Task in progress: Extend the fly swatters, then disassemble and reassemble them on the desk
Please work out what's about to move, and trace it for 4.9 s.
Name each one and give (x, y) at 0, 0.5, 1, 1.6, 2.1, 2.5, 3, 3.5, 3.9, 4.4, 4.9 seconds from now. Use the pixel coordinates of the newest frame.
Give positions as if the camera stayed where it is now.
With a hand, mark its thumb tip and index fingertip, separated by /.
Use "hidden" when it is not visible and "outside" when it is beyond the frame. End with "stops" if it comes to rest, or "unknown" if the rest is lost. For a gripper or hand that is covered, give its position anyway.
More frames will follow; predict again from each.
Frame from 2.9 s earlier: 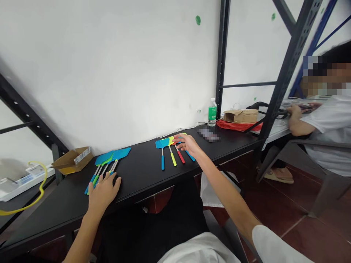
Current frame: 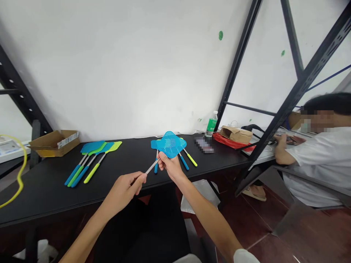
blue fly swatter: (156, 162) (157, 160) (152, 160) (151, 158) (154, 161) (153, 158) (155, 157) (155, 157) (156, 157) (151, 155) (148, 155)
left hand: (146, 175)/(143, 187) (139, 177)/(136, 174) (128, 176)/(125, 179) (126, 177)/(125, 175) (127, 177)/(128, 174) (116, 175)/(118, 173) (122, 173)/(122, 172) (111, 173)/(112, 175) (121, 174)/(121, 168) (110, 170)/(110, 169) (90, 170)/(90, 168)
right hand: (160, 153)/(158, 158) (167, 147)/(164, 152) (179, 140)/(173, 145) (175, 141)/(167, 146) (171, 145)/(166, 152) (185, 140)/(180, 146) (186, 139)/(180, 146) (199, 136)/(194, 143) (190, 138)/(184, 144) (193, 136)/(188, 143) (199, 136)/(195, 142)

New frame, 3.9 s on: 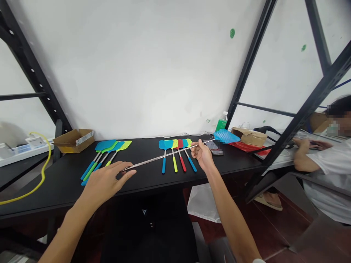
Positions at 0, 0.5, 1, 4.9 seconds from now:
blue fly swatter: (165, 156) (160, 155) (157, 154) (137, 155)
left hand: (132, 171)/(132, 166) (122, 167)/(121, 166) (104, 166)/(104, 164) unknown
right hand: (200, 139)/(193, 144) (202, 137)/(197, 144) (209, 137)/(204, 142) (219, 148)/(218, 146)

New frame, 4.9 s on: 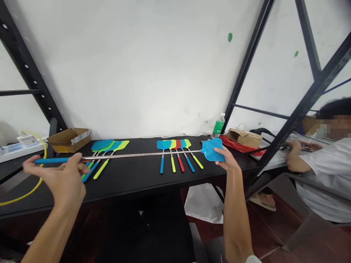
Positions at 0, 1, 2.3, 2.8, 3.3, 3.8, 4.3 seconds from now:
blue fly swatter: (134, 155) (123, 162) (131, 166) (164, 157) (144, 153) (152, 154) (153, 154)
right hand: (216, 149)/(215, 147) (185, 150)/(183, 141) (170, 157)/(164, 152) (193, 144)/(190, 142) (185, 146)/(183, 142) (185, 146)/(182, 143) (181, 148)/(178, 145)

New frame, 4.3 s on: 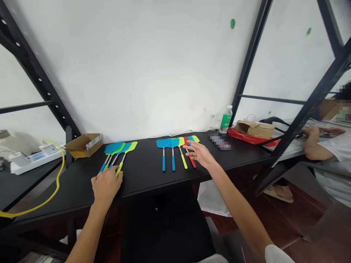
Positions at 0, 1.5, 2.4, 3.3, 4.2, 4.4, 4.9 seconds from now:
yellow-green fly swatter: (124, 156) (177, 172) (177, 155) stops
left hand: (120, 171)/(117, 169) (155, 173)/(155, 167) (163, 171)/(162, 164) (164, 173)/(161, 185) (154, 170)/(151, 168) (154, 170)/(153, 169) (151, 171)/(149, 175)
right hand: (192, 144)/(188, 142) (199, 137)/(193, 137) (182, 150)/(176, 151) (186, 146)/(185, 147) (189, 142)/(181, 150) (189, 142)/(182, 152) (191, 141)/(185, 149)

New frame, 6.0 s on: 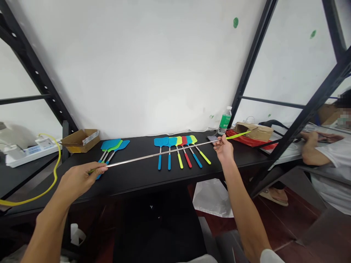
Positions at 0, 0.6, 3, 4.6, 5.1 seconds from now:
yellow-green fly swatter: (167, 152) (166, 152) (163, 159) (145, 165) (158, 159)
right hand: (224, 133)/(219, 139) (230, 135)/(226, 138) (240, 141)/(232, 135) (226, 153)/(221, 149) (205, 153)/(198, 151)

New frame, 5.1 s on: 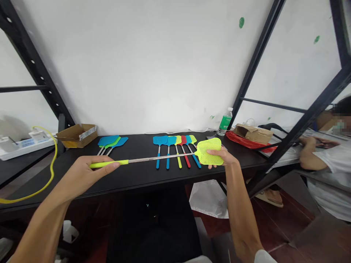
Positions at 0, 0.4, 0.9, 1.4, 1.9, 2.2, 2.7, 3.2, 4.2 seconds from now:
yellow-green fly swatter: (158, 158) (160, 158) (166, 159) (143, 142) (149, 150) stops
blue fly swatter: (110, 151) (110, 151) (110, 151) (110, 151) (110, 151) (110, 151) (110, 151) (110, 154) (166, 149)
left hand: (119, 166)/(114, 170) (122, 165)/(118, 171) (143, 167)/(140, 173) (126, 154)/(130, 149) (148, 169)/(148, 160) (142, 169)/(143, 160) (111, 167)/(107, 162) (110, 169)/(104, 168) (145, 165)/(147, 169)
right hand: (206, 154)/(198, 151) (204, 152)/(195, 150) (189, 155)/(183, 156) (194, 141)/(188, 138) (189, 143)/(183, 141) (187, 144)/(182, 143) (184, 146)/(180, 145) (184, 146)/(180, 146) (180, 145)/(174, 147)

